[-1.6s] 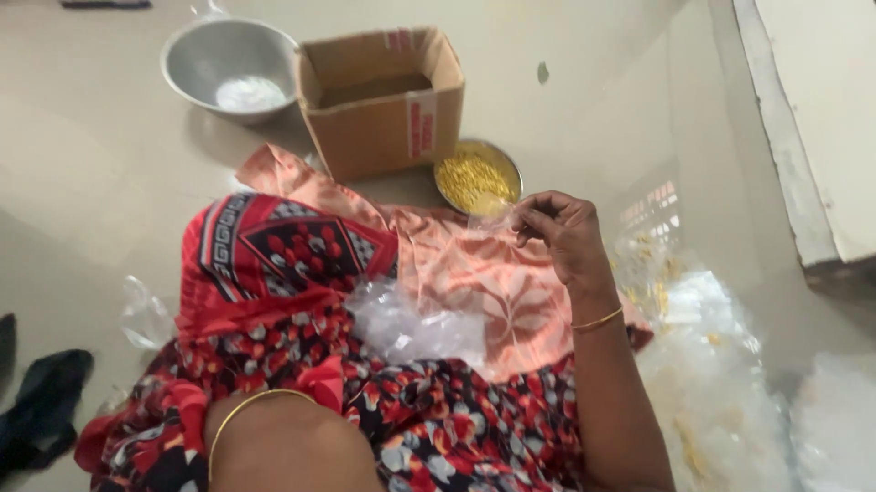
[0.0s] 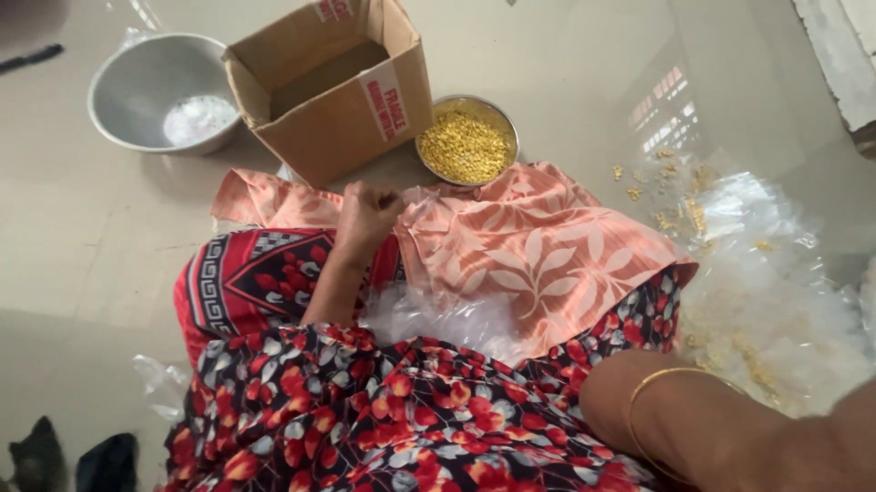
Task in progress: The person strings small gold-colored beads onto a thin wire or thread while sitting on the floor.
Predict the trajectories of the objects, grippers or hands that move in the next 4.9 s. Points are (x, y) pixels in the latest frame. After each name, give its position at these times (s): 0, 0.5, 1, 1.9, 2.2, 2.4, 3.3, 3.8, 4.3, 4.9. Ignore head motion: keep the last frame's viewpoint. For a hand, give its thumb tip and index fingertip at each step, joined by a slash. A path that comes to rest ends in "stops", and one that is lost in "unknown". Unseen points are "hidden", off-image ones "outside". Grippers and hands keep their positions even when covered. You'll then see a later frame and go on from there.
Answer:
small clear plastic bag: (415, 205) (445, 213) (445, 201) (446, 204) (444, 211) (441, 210) (437, 208) (439, 220) (445, 217) (430, 215)
left hand: (401, 204)/(395, 209) (429, 211)/(419, 211) (433, 200)/(427, 205) (434, 201)/(435, 208) (432, 202)/(437, 206) (423, 198)/(432, 207) (437, 205)/(432, 207) (440, 207)/(435, 213) (426, 216)/(435, 208) (417, 212)/(426, 203)

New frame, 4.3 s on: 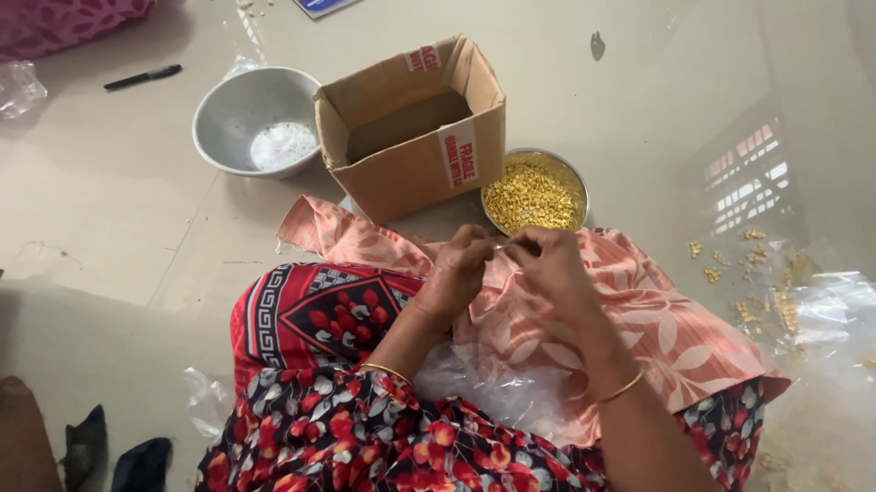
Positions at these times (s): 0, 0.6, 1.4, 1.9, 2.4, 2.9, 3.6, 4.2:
small clear plastic bag: (497, 260) (481, 254) (479, 259) (477, 259) (478, 259) (486, 242) (528, 289) (534, 332)
left hand: (477, 255)/(488, 248) (468, 250)/(478, 241) (475, 252)/(474, 245) (471, 255)/(469, 250) (474, 252)/(469, 248) (477, 220)/(472, 239) (519, 282)/(517, 273) (532, 317)/(529, 308)
right hand: (514, 242)/(516, 246) (512, 237)/(505, 217) (525, 214)/(508, 212) (485, 238)/(472, 236) (482, 239)/(473, 237) (504, 256)/(503, 240) (541, 300)/(540, 301) (548, 342)/(551, 346)

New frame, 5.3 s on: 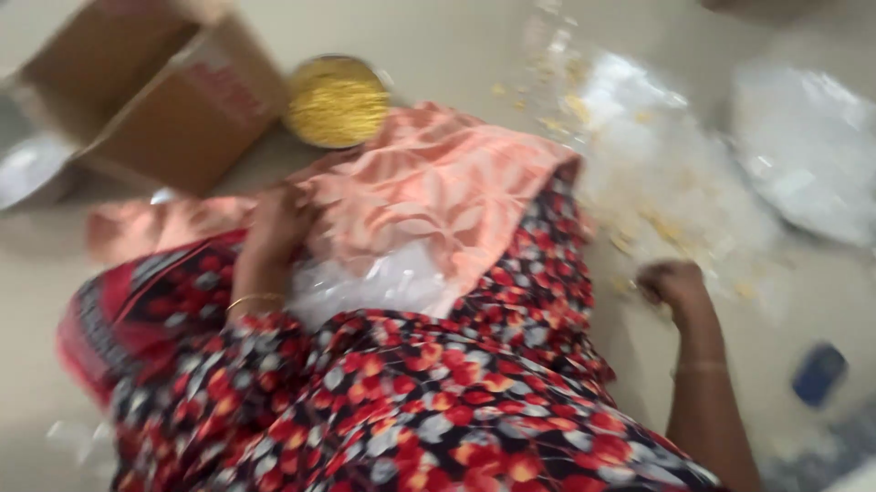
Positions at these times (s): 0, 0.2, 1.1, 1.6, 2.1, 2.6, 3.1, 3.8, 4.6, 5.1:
small clear plastic bag: (626, 286) (669, 239) hidden hidden hidden hidden hidden hidden hidden hidden
small clear plastic bag: hidden hidden hidden hidden hidden (329, 181) (314, 189) (278, 166) (290, 188) (286, 188)
left hand: (318, 206)/(309, 201) (318, 199)/(299, 201) (309, 216)/(299, 202) (383, 263)/(377, 240) (401, 301)/(412, 275) (311, 196)/(319, 198) (280, 180)/(299, 188) (259, 174)/(261, 168) (272, 190)/(280, 179) (277, 191)/(279, 180)
right hand: (648, 279)/(653, 288) (669, 246)/(692, 240) (332, 223)/(332, 220) (340, 161)/(334, 156) (362, 131)/(362, 141) (348, 132)/(353, 159) (343, 187)/(344, 190) (355, 136)/(359, 135) (340, 130)/(333, 129) (344, 114)/(338, 118)

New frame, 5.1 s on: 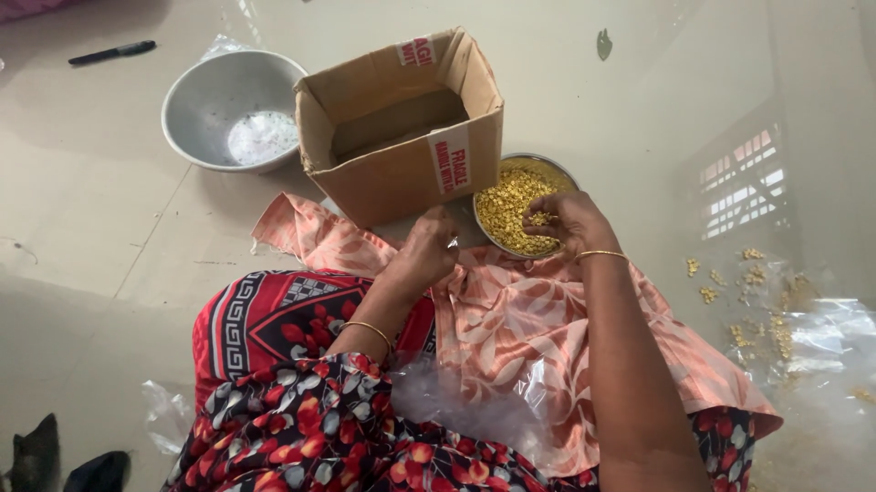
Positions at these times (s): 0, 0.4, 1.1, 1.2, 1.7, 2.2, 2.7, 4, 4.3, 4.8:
small clear plastic bag: (460, 246) (460, 244) (462, 244) (456, 257) (469, 252) (508, 276) (568, 319) hidden hidden hidden
small clear plastic bag: hidden hidden hidden hidden hidden hidden hidden (520, 348) (534, 332) (522, 324)
left hand: (451, 245)/(458, 236) (457, 241)/(457, 233) (466, 237)/(462, 225) (464, 232)/(463, 221) (461, 234)/(469, 227) (491, 265)/(488, 260) (517, 301)/(521, 290) (470, 281)/(460, 275) (486, 299)/(480, 290) (504, 314)/(494, 301)
right hand: (542, 202)/(534, 202) (492, 220)/(478, 212) (474, 218)/(470, 216) (490, 209)/(486, 204) (491, 234)/(477, 226) (538, 262)/(536, 260) (614, 320)/(611, 316) (545, 354)/(546, 336) (565, 349)/(562, 340) (540, 343)/(533, 332)

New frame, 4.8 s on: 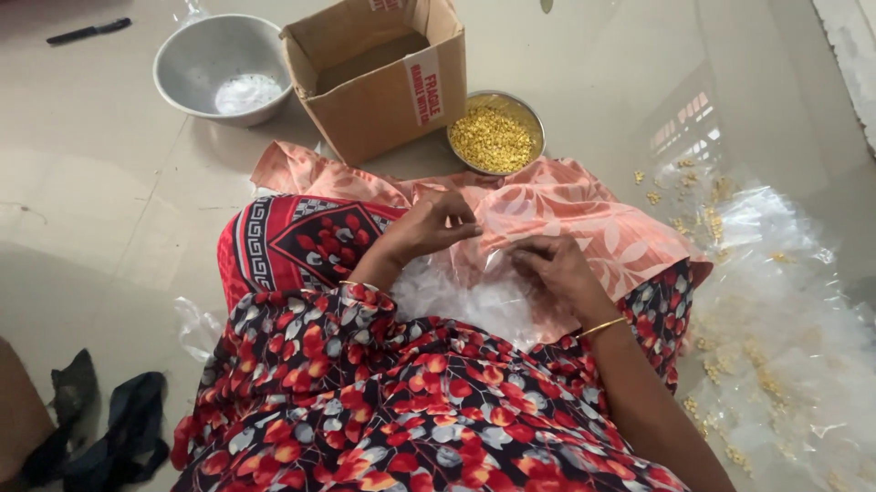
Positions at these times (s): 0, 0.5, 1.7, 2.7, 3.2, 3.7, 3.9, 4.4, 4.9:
small clear plastic bag: (495, 245) (487, 205) (440, 162) (436, 176) (434, 176) stops
left hand: (479, 233)/(470, 226) (476, 196)/(478, 193) (442, 161)/(429, 154) (433, 159)/(433, 165) (434, 166)/(430, 165) (429, 174)/(424, 178) (428, 173)/(433, 172) (433, 176)/(424, 177) (431, 176)/(426, 176)
right hand: (513, 262)/(506, 254) (497, 196)/(489, 192) (445, 153)/(447, 165) (441, 160)/(448, 167) (437, 168)/(453, 173) (459, 162)/(463, 145) (460, 171)/(453, 155) (476, 151)/(476, 153) (465, 149)/(451, 145)

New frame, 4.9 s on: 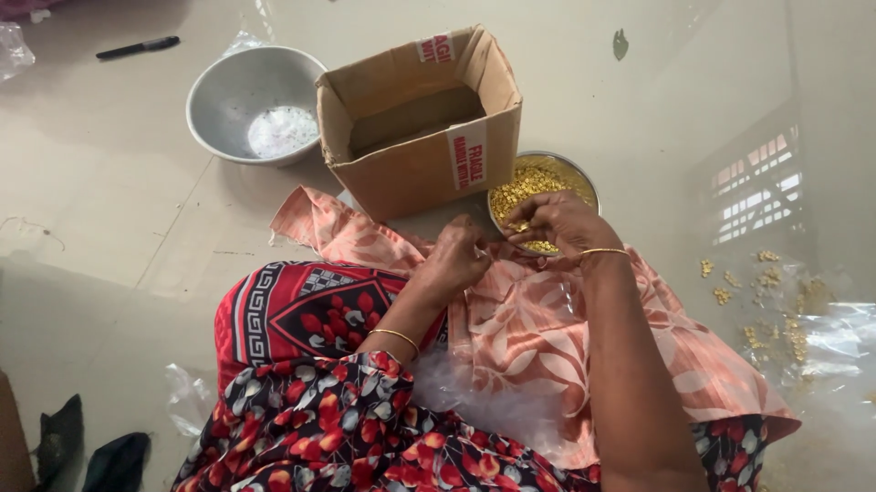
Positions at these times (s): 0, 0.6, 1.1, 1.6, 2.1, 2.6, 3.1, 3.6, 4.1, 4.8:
small clear plastic bag: (489, 254) (491, 255) (493, 239) (525, 254) (557, 323) (601, 346) (602, 383) (608, 391) outside hidden
left hand: (491, 251)/(486, 248) (495, 252)/(485, 242) (482, 234)/(494, 227) (514, 250)/(511, 244) (549, 317)/(549, 300) (581, 354)/(578, 355) (576, 361)/(576, 361) (581, 372)/(583, 374) (501, 337)/(482, 323) (514, 310)/(510, 314)
right hand: (534, 222)/(518, 216) (499, 236)/(491, 235) (540, 217)/(529, 205) (543, 253)/(541, 254) (581, 327)/(576, 317) (638, 392)/(655, 357) (631, 414)/(646, 393) (650, 398)/(646, 390) outside (659, 377)/(647, 338)

